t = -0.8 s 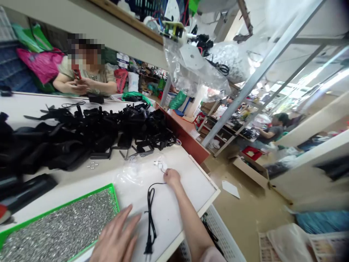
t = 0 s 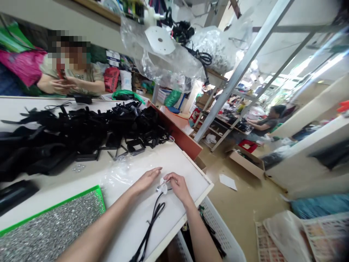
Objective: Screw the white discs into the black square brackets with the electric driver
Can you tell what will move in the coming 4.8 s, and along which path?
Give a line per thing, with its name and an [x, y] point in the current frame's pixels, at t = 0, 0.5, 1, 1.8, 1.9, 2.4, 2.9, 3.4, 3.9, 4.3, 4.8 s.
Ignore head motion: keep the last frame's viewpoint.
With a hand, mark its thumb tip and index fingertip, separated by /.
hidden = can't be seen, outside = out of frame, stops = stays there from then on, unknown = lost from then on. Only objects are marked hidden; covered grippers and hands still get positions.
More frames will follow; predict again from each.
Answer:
power cord with white disc and circuit board: [155, 213] [144, 227] [163, 222] outside outside outside outside stops
left hand: [160, 171]/[164, 171] [141, 184]/[142, 188] [114, 224]/[130, 212] outside outside outside outside outside outside outside outside
right hand: [172, 180]/[165, 182] [161, 167]/[149, 172] [133, 246]/[141, 184] outside outside outside [120, 251]/[115, 253] outside outside outside [33, 261]/[13, 244]

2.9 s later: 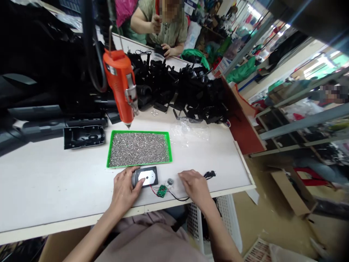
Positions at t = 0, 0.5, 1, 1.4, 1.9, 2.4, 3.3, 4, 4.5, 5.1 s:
orange electric screwdriver: [121, 85] [121, 85] [121, 85] [121, 85] [121, 85] [104, 123] [199, 163] [186, 166] [192, 168] [187, 166]
black square bracket: [146, 177] [146, 178] [144, 181] [143, 180] stops
left hand: [142, 178]/[138, 168] [142, 178]/[139, 169] [139, 181]/[140, 171] [138, 182]/[139, 169] [122, 167]/[124, 161] [132, 147]/[130, 140] [134, 178]/[137, 177] [137, 184]/[137, 168] [138, 184]/[137, 166] [144, 145]/[145, 148]
right hand: [182, 177]/[177, 177] [168, 177]/[164, 171] [152, 180]/[143, 180] [151, 182]/[143, 178] [155, 152]/[148, 137] [90, 152]/[86, 129] [184, 184]/[160, 151] [167, 185]/[147, 158] [178, 190]/[156, 159] [172, 179]/[163, 156]

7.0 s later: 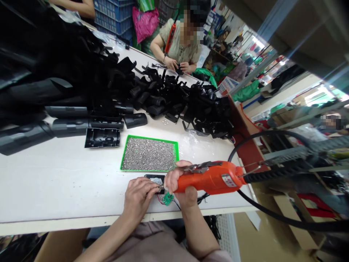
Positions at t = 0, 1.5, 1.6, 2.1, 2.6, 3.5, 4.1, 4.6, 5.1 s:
orange electric screwdriver: [207, 180] hidden [221, 178] [201, 183] [200, 177] [199, 169] [199, 164] [194, 156] [195, 169]
black square bracket: [155, 183] [155, 186] [153, 187] [148, 190] [149, 189] [144, 186] [152, 188] stops
left hand: [157, 187]/[158, 187] [154, 184]/[157, 183] [153, 186]/[155, 185] [152, 191]/[151, 192] [150, 197]/[151, 192] [147, 196]/[153, 194] [149, 152]/[146, 154] [142, 152]/[144, 150] [143, 184]/[142, 169]

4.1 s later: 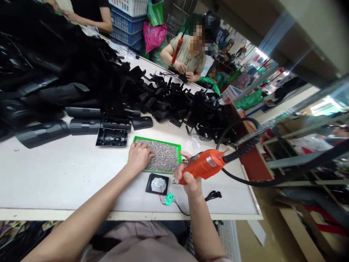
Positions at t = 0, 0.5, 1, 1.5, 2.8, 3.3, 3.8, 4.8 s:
orange electric screwdriver: [202, 166] [197, 158] [198, 170] [191, 172] [183, 174] [178, 180] [167, 153] [145, 103]
black square bracket: [158, 184] [158, 184] [157, 183] [152, 185] [153, 184] [151, 182] [151, 181] [160, 185]
left hand: [154, 153]/[152, 154] [147, 152]/[150, 151] [148, 181]/[149, 167] [148, 186]/[149, 171] [151, 194]/[156, 191] [150, 192]/[156, 191] [148, 192]/[156, 191] [156, 192]/[157, 179]
right hand: [183, 172]/[181, 155] [177, 162]/[175, 151] [180, 175]/[168, 160] [172, 181]/[164, 162] [159, 183]/[158, 180] [152, 182]/[155, 179] unknown

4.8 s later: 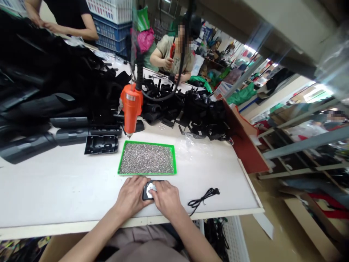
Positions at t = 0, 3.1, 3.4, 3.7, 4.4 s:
clear plastic piece with round buttons: hidden [167, 166] [167, 193] [159, 207] [155, 192]
left hand: [150, 197]/[150, 184] [150, 193]/[153, 186] [167, 197]/[166, 193] [156, 205]/[151, 217] [145, 200]/[151, 184]
right hand: [153, 190]/[153, 186] [169, 157]/[166, 155] [168, 193]/[164, 193] [167, 211]/[161, 210] [149, 204]/[153, 193]

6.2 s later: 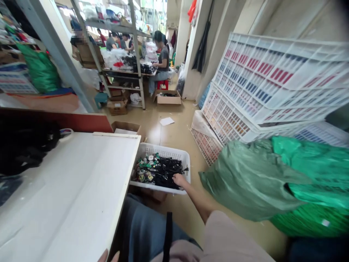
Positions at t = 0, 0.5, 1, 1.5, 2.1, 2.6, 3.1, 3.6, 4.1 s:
black power cord with circuit board: hidden hidden [151, 175] [138, 190] [138, 191] [154, 193] hidden hidden hidden
right hand: [171, 179]/[173, 177] [160, 166]/[161, 164] [155, 176]/[154, 179] [152, 177]/[151, 181] [158, 178]/[158, 174] [159, 179]/[157, 176] [162, 176]/[160, 175] [151, 158]/[151, 158] [158, 173]/[160, 172]

